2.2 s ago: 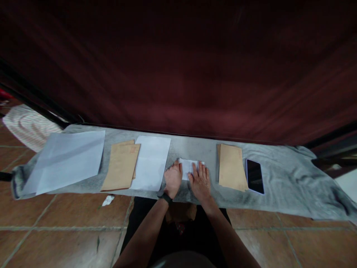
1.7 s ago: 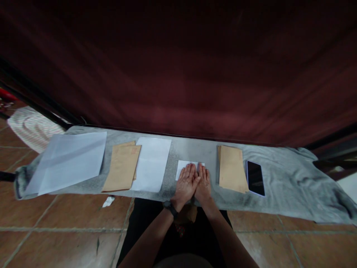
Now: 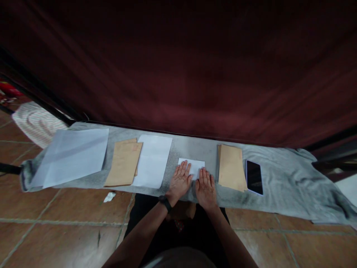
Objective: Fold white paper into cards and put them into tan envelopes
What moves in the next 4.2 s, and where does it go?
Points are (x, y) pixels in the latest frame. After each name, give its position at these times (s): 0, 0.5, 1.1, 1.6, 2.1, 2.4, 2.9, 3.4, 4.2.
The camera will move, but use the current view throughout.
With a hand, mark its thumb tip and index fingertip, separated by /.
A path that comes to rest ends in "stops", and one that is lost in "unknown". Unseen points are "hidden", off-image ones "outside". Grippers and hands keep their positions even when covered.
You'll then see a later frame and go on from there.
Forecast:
left hand: (191, 176)/(190, 165) (190, 177)/(189, 164) (193, 179)/(195, 170) (193, 180)/(196, 169) (191, 174)/(191, 162) (190, 174)/(190, 162) (186, 169)/(184, 158) (191, 188)/(190, 173) (194, 185)/(193, 171)
right hand: (199, 182)/(199, 171) (194, 176)/(193, 166) (197, 174)/(198, 164) (198, 174)/(200, 164) (200, 174)/(203, 164) (193, 180)/(195, 168) (196, 184)/(202, 172) (197, 184)/(203, 172) (196, 192)/(199, 179)

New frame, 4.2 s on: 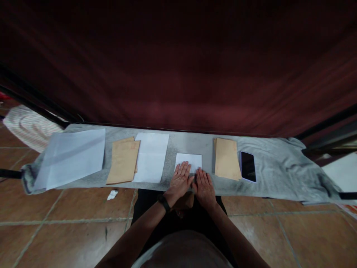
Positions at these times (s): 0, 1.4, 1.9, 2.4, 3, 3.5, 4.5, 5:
folded white paper card: (189, 163) (189, 164) (188, 163) (188, 163) (188, 163) (194, 158) (187, 165) (187, 166)
left hand: (192, 177)/(191, 165) (192, 180)/(193, 169) (192, 175)/(195, 165) (183, 166)/(181, 156) (181, 163)/(179, 157) (182, 164)/(177, 158) (193, 174)/(188, 161) (183, 170)/(180, 159)
right hand: (194, 184)/(196, 171) (191, 172)/(193, 161) (195, 177)/(196, 166) (193, 178)/(198, 166) (193, 176)/(197, 165) (197, 162)/(189, 162) (190, 180)/(189, 168) (194, 177)/(196, 166)

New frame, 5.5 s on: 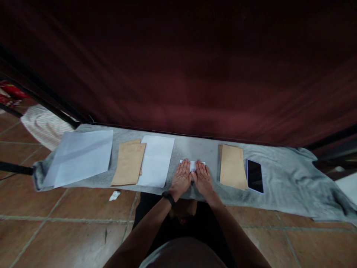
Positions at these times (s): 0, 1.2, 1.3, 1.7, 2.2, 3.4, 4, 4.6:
left hand: (190, 174)/(190, 163) (192, 198)/(190, 179) (191, 198)/(189, 179) (187, 198)/(184, 179) (185, 199)/(182, 179) (199, 190)/(197, 176) (189, 176)/(189, 164) (190, 176)/(191, 164)
right hand: (194, 174)/(196, 164) (192, 192)/(194, 179) (193, 193)/(196, 179) (197, 194)/(201, 180) (200, 195)/(204, 181) (196, 193)/(195, 181) (194, 184)/(194, 174) (195, 174)/(196, 164)

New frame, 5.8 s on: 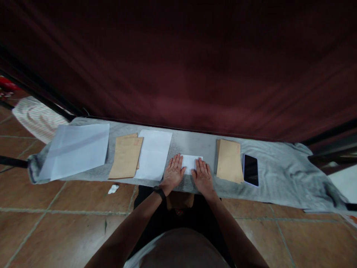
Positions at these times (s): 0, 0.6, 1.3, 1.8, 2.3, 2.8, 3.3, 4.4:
left hand: (184, 168)/(182, 157) (188, 184)/(188, 171) (184, 183)/(185, 170) (188, 168)/(187, 158) (183, 161)/(185, 154) (181, 159)/(183, 156) (180, 163)/(186, 161) (190, 172)/(191, 161)
right hand: (193, 171)/(197, 161) (193, 171)/(197, 161) (191, 184)/(191, 173) (192, 184)/(192, 173) (199, 163)/(198, 155) (199, 160)/(198, 157) (205, 165)/(200, 163) (194, 173)/(192, 163)

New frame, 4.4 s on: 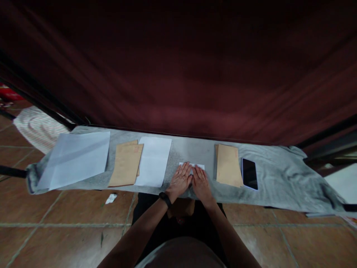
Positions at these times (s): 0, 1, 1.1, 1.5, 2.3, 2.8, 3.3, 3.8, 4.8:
left hand: (190, 177)/(191, 167) (187, 178)/(186, 166) (186, 178)/(186, 166) (185, 182)/(185, 170) (187, 194)/(187, 179) (186, 195)/(185, 179) (193, 187)/(192, 173) (193, 177)/(191, 165) (189, 176)/(186, 163)
right hand: (194, 178)/(192, 168) (191, 177)/(192, 167) (193, 177)/(194, 167) (195, 177)/(198, 167) (191, 184)/(192, 173) (196, 193)/(198, 180) (198, 194)/(201, 181) (197, 194)/(201, 181) (195, 176)/(199, 165)

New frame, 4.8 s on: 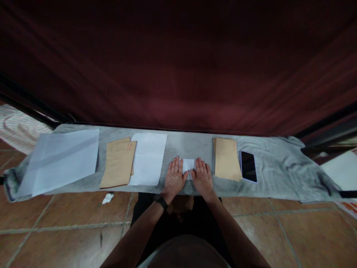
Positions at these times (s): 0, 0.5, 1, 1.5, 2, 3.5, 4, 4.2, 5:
left hand: (187, 173)/(182, 159) (187, 175)/(184, 161) (187, 176)/(184, 162) (187, 176)/(184, 162) (182, 178)/(180, 166) (177, 167)/(177, 170) (176, 164)/(177, 167) (174, 165)/(176, 167) (173, 163)/(175, 162)
right hand: (193, 172)/(196, 161) (193, 172)/(197, 161) (195, 173)/(199, 162) (190, 183)/(192, 172) (194, 185)/(199, 172) (199, 172)/(198, 174) (200, 169)/(199, 172) (200, 169)/(199, 173) (200, 169)/(200, 169)

